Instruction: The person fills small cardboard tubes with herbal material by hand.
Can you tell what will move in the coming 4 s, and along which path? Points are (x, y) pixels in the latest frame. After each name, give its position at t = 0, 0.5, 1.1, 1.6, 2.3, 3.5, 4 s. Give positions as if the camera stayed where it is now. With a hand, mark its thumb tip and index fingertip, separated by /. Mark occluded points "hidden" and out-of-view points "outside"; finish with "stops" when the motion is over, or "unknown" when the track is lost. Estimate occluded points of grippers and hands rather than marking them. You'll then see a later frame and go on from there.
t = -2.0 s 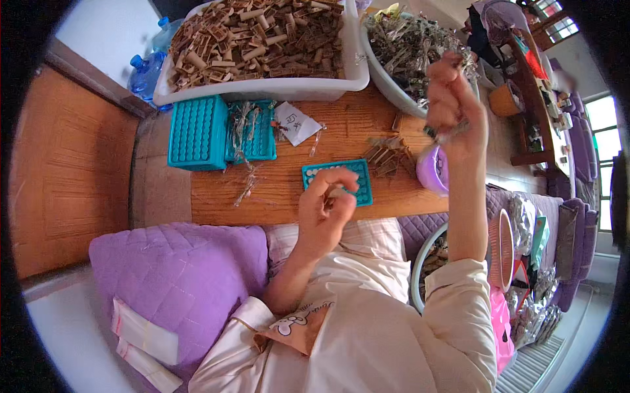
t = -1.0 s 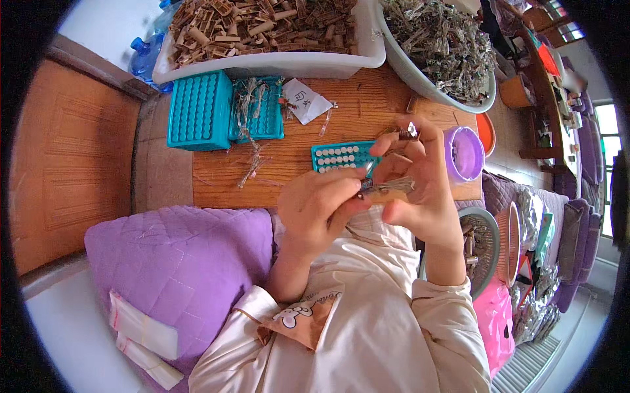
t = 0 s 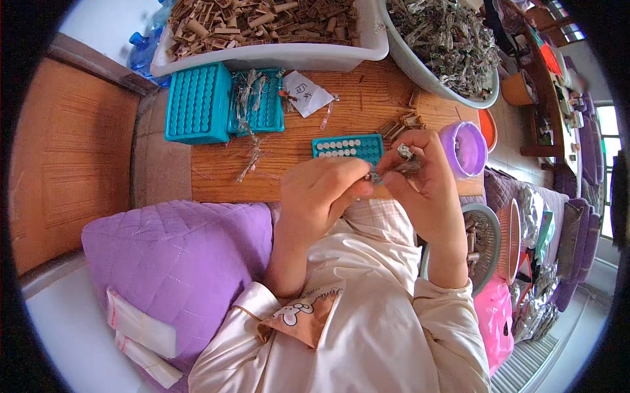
brown half-tube casing: hidden hidden hidden (338, 179) hidden (348, 169) (357, 204)
LED module with silver wire bundle: (392, 173) (388, 193) (404, 188) (411, 184) (426, 168) (409, 197) (417, 184)
LED module with silver wire bundle: (405, 152) (418, 169) (423, 175) (426, 174) (438, 149) (430, 172) (431, 173)
small metal switch piece: (372, 177) hidden hidden hidden hidden (366, 100) (366, 100)
left hand: (373, 186)/(364, 165) (376, 211)/(364, 188) (378, 222)/(368, 202) (372, 189)/(363, 171) (402, 116)/(392, 96) (377, 165)/(372, 167) (387, 214)/(382, 211)
right hand: (388, 174)/(396, 145) (387, 191)/(405, 159) (385, 195)/(409, 169) (397, 202)/(416, 167) (437, 158)/(436, 140) (429, 181)/(431, 170) (422, 187)/(427, 178)

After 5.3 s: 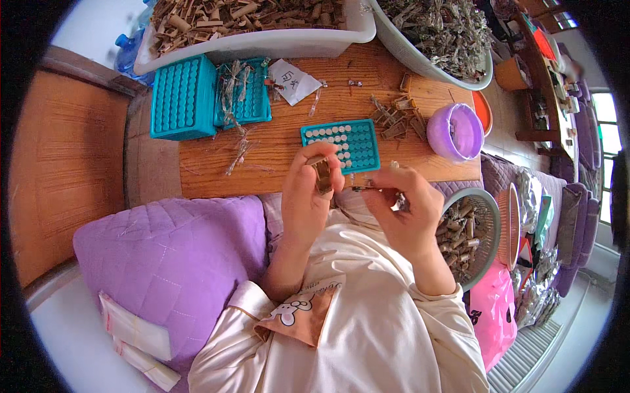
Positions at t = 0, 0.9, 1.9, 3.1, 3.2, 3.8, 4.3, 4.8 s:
brown half-tube casing: (322, 175) (335, 170) (328, 163) (314, 153) (304, 152) (317, 167) (310, 167) (319, 171)
LED module with silver wire bundle: (362, 188) (339, 176) (331, 167) (316, 156) (305, 155) (318, 172) (311, 177) (321, 182)
LED module with silver wire bundle: (399, 200) (384, 205) hidden hidden hidden hidden hidden hidden
silver button battery: hidden hidden hidden hidden hidden (322, 156) (310, 160) (320, 167)
left hand: (319, 172)/(329, 148) (336, 183)/(338, 149) (318, 163)/(319, 141) (313, 153)/(308, 132) (303, 151)/(300, 130) (314, 164)/(315, 143) (308, 158)/(316, 148) (320, 166)/(326, 151)
right hand: (367, 192)/(374, 181) (358, 192)/(353, 184) (359, 178)/(362, 158) (345, 139)/(342, 124) (356, 126)/(356, 115) (336, 152)/(333, 145) (347, 131)/(345, 122) (349, 153)/(347, 144)

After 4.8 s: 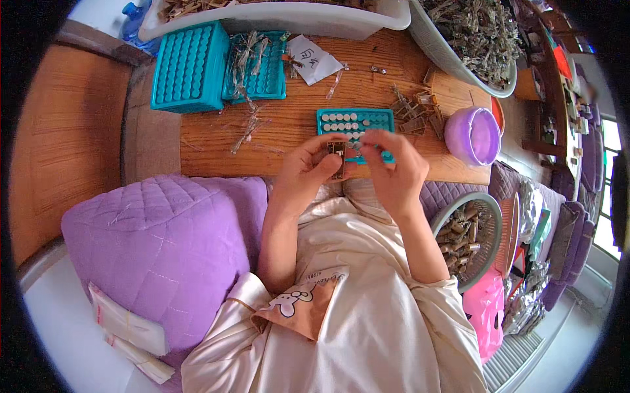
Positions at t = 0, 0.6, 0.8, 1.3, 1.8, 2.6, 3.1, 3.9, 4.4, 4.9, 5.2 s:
brown half-tube casing: (337, 159) (332, 159) (335, 160) (352, 167) (363, 177) (356, 161) (355, 157) (369, 173) (365, 181) (342, 153) (346, 155)
brown half-tube cover: hidden hidden hidden hidden (420, 123) (425, 126) (372, 160) (373, 167) (374, 178) (353, 151) (358, 153)
LED module with silver wire bundle: (337, 171) (332, 169) hidden hidden hidden (351, 185) hidden hidden hidden hidden hidden
silver button battery: (338, 154) (332, 155) (335, 157) hidden hidden (357, 158) hidden hidden hidden hidden hidden
silver button battery: (356, 144) (333, 151) (335, 154) (353, 162) (355, 159) (357, 154) hidden hidden hidden hidden hidden
silver button battery: (366, 123) (366, 138) (366, 143) (366, 156) (366, 177) (357, 149) hidden hidden hidden hidden hidden
left hand: (339, 154)/(346, 138) (334, 152)/(343, 144) (337, 154)/(347, 145) (356, 168)/(361, 149) (370, 188)/(372, 169) (352, 150)/(360, 137) (353, 162)/(355, 133) (370, 184)/(375, 154) (355, 193)/(388, 168) (320, 150)/(350, 135) (324, 152)/(361, 138)
right hand: (370, 143)/(370, 134) (372, 124)/(371, 115) (371, 125)/(374, 119) (371, 156)/(374, 152) (377, 184)/(381, 177) (415, 140)/(424, 136) (378, 177)/(383, 161) (356, 190)/(363, 169) (358, 191)/(372, 167) (419, 176)/(422, 158) (474, 125)/(476, 118)

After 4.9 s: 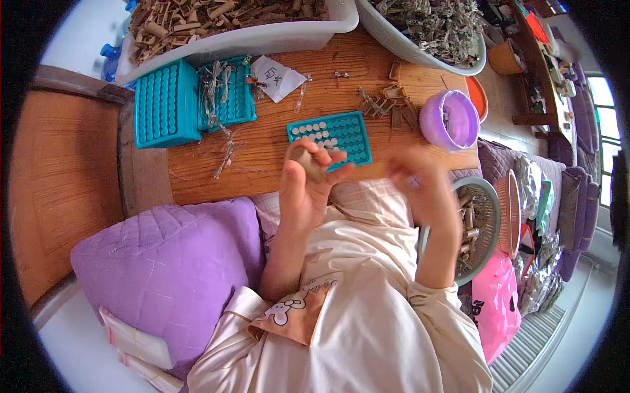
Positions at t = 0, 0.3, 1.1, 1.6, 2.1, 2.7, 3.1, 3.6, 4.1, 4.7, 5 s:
brown half-tube casing: (307, 164) (311, 166) (338, 165) (364, 190) (366, 189) (372, 194) (369, 199) (367, 212) (369, 204) (363, 187) (372, 209)
brown half-tube cover: (311, 162) (315, 163) (342, 164) (366, 192) (366, 190) (373, 195) (369, 200) (367, 213) (370, 205) (365, 186) (372, 206)
LED module with silver wire bundle: hidden hidden (351, 204) (363, 231) (362, 229) (362, 231) hidden hidden hidden hidden hidden
thin plastic pull tab: hidden hidden (455, 124) (376, 168) (374, 170) (378, 183) (380, 192) (384, 204) hidden hidden hidden
left hand: (284, 166)/(314, 146) (288, 166)/(324, 146) (321, 162)/(346, 147) (348, 182)/(375, 169) (345, 173)/(377, 166) (359, 183)/(384, 176) (355, 188)/(384, 176) (356, 200)/(383, 191) (367, 199)/(380, 174) (369, 202)/(367, 175) (380, 223)/(361, 196)
right hand: (393, 173)/(393, 154) (451, 110)/(452, 103) (466, 112)/(458, 103) (385, 163)/(390, 149) (387, 175)/(386, 158) (386, 183)/(387, 173) (384, 185)/(387, 179) (387, 201)/(396, 203) (385, 195)/(389, 192) (382, 190)/(384, 176) (377, 211)/(380, 185)

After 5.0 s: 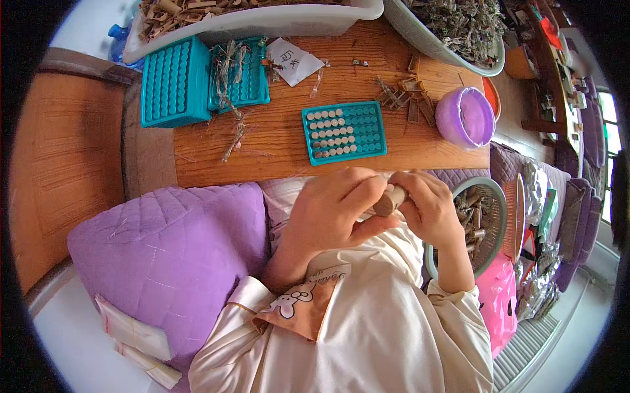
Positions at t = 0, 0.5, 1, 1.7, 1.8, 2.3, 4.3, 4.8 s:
brown half-tube casing: (388, 201) (425, 197) hidden hidden hidden hidden hidden hidden
brown half-tube cover: (391, 198) (427, 195) hidden hidden hidden hidden hidden hidden
LED module with silver wire bundle: hidden hidden hidden (407, 58) (422, 69) (424, 124) (378, 160) (367, 166)
brown half-tube casing: hidden hidden hidden outside outside (376, 145) (367, 151) (361, 158)
left hand: (396, 216)/(379, 187) (429, 213)/(407, 188) outside outside outside (369, 151)/(382, 121) (374, 169)/(366, 133) (371, 185)/(362, 145)
right hand: (392, 204)/(397, 177) (430, 199)/(432, 176) (482, 198)/(480, 189) (401, 59)/(398, 47) (414, 72)/(410, 53) (439, 122)/(408, 99) (390, 166)/(395, 161) (381, 175)/(383, 170)

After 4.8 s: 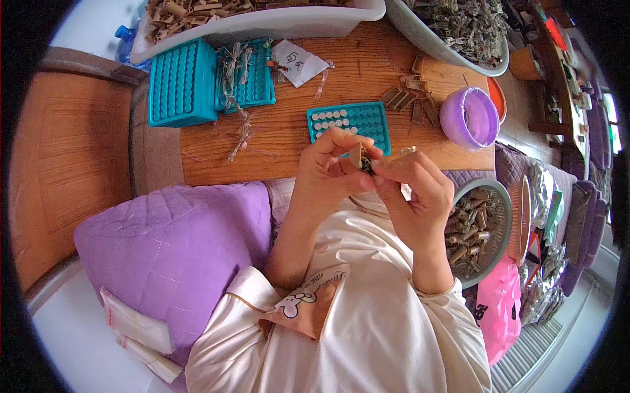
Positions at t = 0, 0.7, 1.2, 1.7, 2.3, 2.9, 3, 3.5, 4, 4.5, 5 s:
LED module with silver wire bundle: (368, 165) (340, 147) (340, 137) (310, 166) (316, 180) (313, 179) (317, 179) hidden hidden hidden hidden
brown half-tube casing: (362, 157) (336, 141) (337, 133) (307, 145) (320, 153) (316, 159) (319, 160) (326, 165) (323, 162) (329, 161) (344, 166)
silver button battery: hidden hidden hidden hidden (323, 141) (314, 153) (319, 156) (323, 158) (326, 160) (330, 163) hidden
silver button battery: hidden hidden hidden hidden hidden hidden (360, 142) (342, 152) (322, 163) (331, 159) (345, 167)
silver button battery: hidden hidden hidden hidden hidden (353, 145) (353, 145) (353, 145) (361, 145) (368, 145) (353, 161)
left hand: (372, 184)/(363, 144) (322, 139)/(322, 108) (341, 140)/(336, 115) (305, 139)/(307, 121) (320, 147)/(323, 128) (317, 151)/(323, 136) (320, 156)/(325, 138) (327, 161)/(336, 148) (323, 163)/(333, 147) (332, 168)/(337, 149) (349, 177)/(351, 152)
right hand: (382, 174)/(384, 168) (361, 167)/(366, 135) (343, 142)/(342, 117) (362, 121)/(360, 110) (335, 147)/(334, 137) (362, 141)/(364, 134) (360, 146)/(364, 139) (364, 154)/(361, 135) (365, 147)/(364, 141) (370, 149)/(372, 138) (358, 164)/(362, 159)

